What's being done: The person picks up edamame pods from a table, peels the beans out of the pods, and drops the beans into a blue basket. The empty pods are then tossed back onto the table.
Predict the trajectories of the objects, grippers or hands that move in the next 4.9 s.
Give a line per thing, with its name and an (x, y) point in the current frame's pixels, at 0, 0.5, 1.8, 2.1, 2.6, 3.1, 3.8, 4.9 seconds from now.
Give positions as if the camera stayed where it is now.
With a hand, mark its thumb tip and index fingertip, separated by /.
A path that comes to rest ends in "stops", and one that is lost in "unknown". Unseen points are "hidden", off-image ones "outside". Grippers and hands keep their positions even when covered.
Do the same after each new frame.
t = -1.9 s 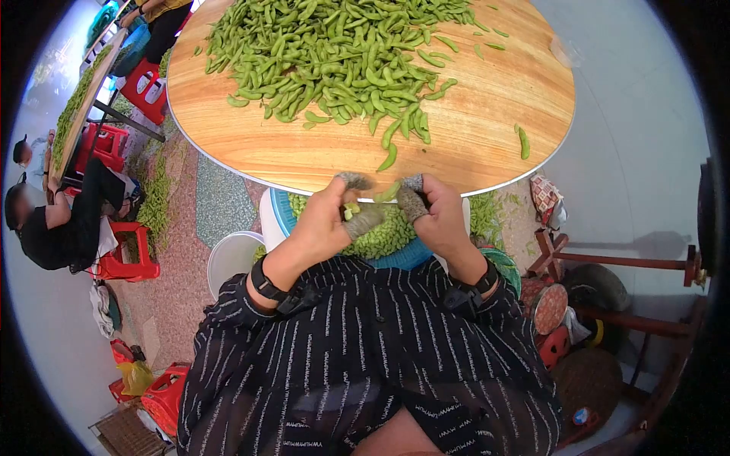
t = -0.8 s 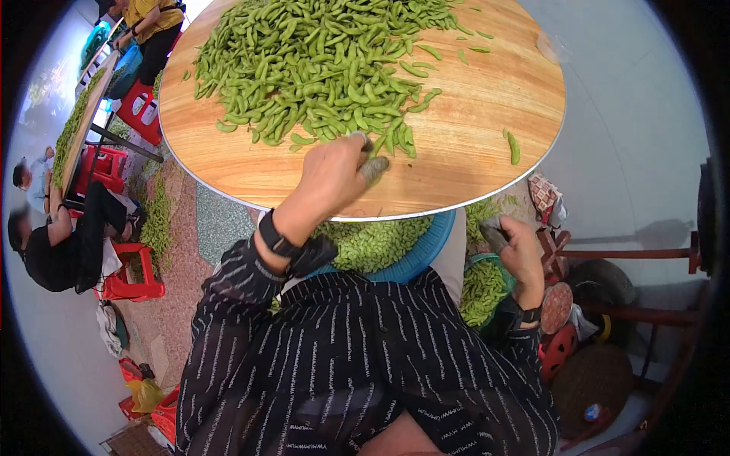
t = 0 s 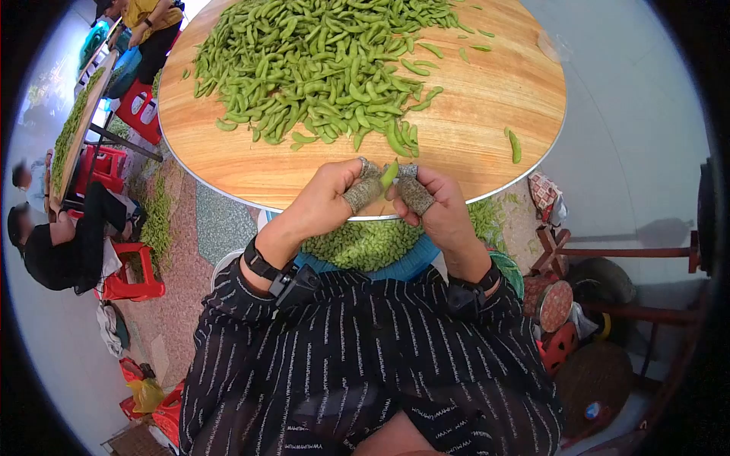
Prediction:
green edamame pod: (389, 176) (386, 183) (374, 202) (375, 224) hidden hidden hidden hidden
green edamame pod: (383, 182) (383, 182) (383, 182) (383, 182) (383, 182) (391, 169) (384, 198) (384, 201)
left hand: (376, 190)/(378, 192) (376, 197)/(370, 198) (366, 214)/(375, 210) (367, 233)/(384, 214) (372, 214)/(383, 199) (383, 171)/(376, 162) (376, 212)/(383, 214) (375, 212)/(371, 207)
right hand: (404, 192)/(391, 184) (396, 201)/(386, 198) (384, 226)/(379, 218) (391, 232)/(386, 227) (481, 239)/(484, 234) (443, 208)/(439, 192) (411, 195)/(406, 182) (392, 210)/(386, 209)

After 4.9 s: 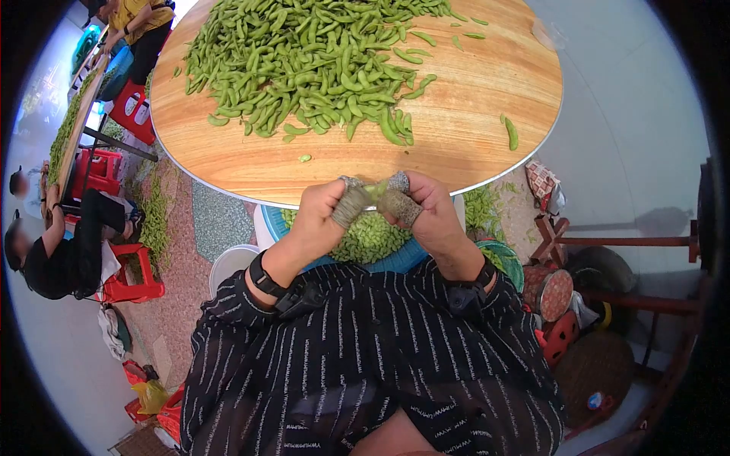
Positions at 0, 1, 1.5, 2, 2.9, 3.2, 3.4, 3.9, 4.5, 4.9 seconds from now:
left hand: (370, 202)/(366, 197) (365, 203)/(360, 192) (349, 187)/(356, 178) (368, 203)/(368, 187) (359, 212)/(355, 191) (356, 210)/(358, 184) (361, 210)/(362, 187) (360, 200)/(365, 189) (350, 216)/(355, 188) (359, 213)/(359, 193)
right hand: (386, 199)/(380, 198) (384, 209)/(382, 203) (400, 187)/(393, 188) (390, 196)/(380, 197) (382, 198)/(370, 184) (382, 201)/(371, 188) (377, 203)/(371, 193) (381, 203)/(372, 191) (380, 201)/(373, 195) (373, 200)/(369, 197)

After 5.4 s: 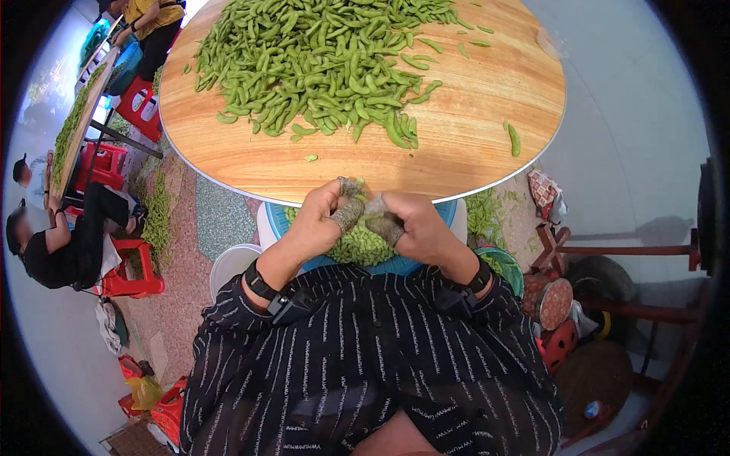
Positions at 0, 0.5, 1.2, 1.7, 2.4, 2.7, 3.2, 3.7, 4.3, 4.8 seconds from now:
green edamame pod: (372, 205) (380, 214) (374, 212) (364, 206) (363, 227) (361, 226) (371, 226) hidden hidden hidden
left hand: (363, 205)/(368, 194) (344, 200)/(352, 197) (364, 215)/(370, 210) (358, 213)/(356, 198) (357, 228)/(358, 212) (349, 229)/(353, 215) (345, 229)/(349, 215) (333, 167)/(320, 146) (382, 144)/(388, 133) (392, 139)/(394, 133)
right hand: (374, 223)/(373, 215) (382, 224)/(375, 204) (378, 221)/(367, 206) (379, 222)/(368, 210) (369, 234)/(368, 229) (367, 230)/(359, 228) (383, 231)/(376, 227) (505, 247)/(509, 245) (490, 245)/(491, 244) (476, 215)/(469, 211)

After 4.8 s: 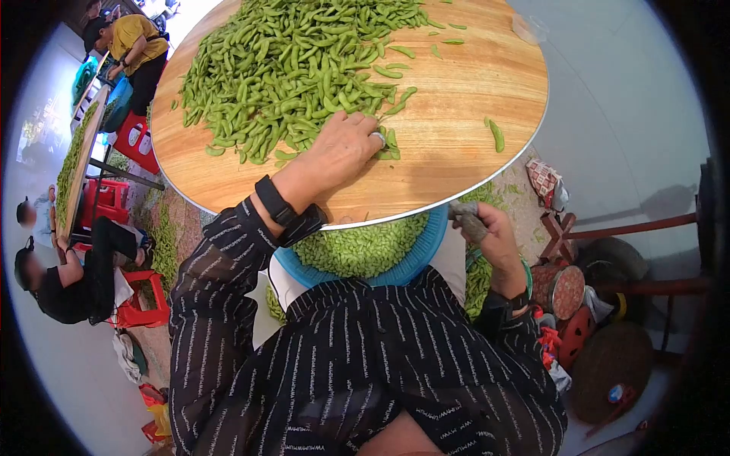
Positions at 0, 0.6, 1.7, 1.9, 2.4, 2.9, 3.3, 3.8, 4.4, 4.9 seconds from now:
long green edamame pod: hidden (377, 165) (370, 201) (371, 204) (363, 214) (372, 198) (369, 196) (368, 192) (362, 200) (354, 200)
left hand: (368, 154)/(369, 148) (363, 171)/(361, 155) (352, 213)/(358, 206) (350, 224)/(360, 209) (344, 212)/(361, 213) (361, 219)/(354, 200) (364, 226)/(365, 206) (358, 216)/(358, 201) (341, 195)/(349, 201) (344, 198)/(343, 188)
right hand: (462, 219)/(454, 215) (412, 196)/(405, 185) (384, 208)/(377, 207) (381, 206)/(375, 205) (384, 208)/(372, 207) (387, 196)/(377, 199) (378, 206)/(369, 204) (374, 204)/(369, 206) (371, 213)/(365, 214) (374, 222)/(367, 212)

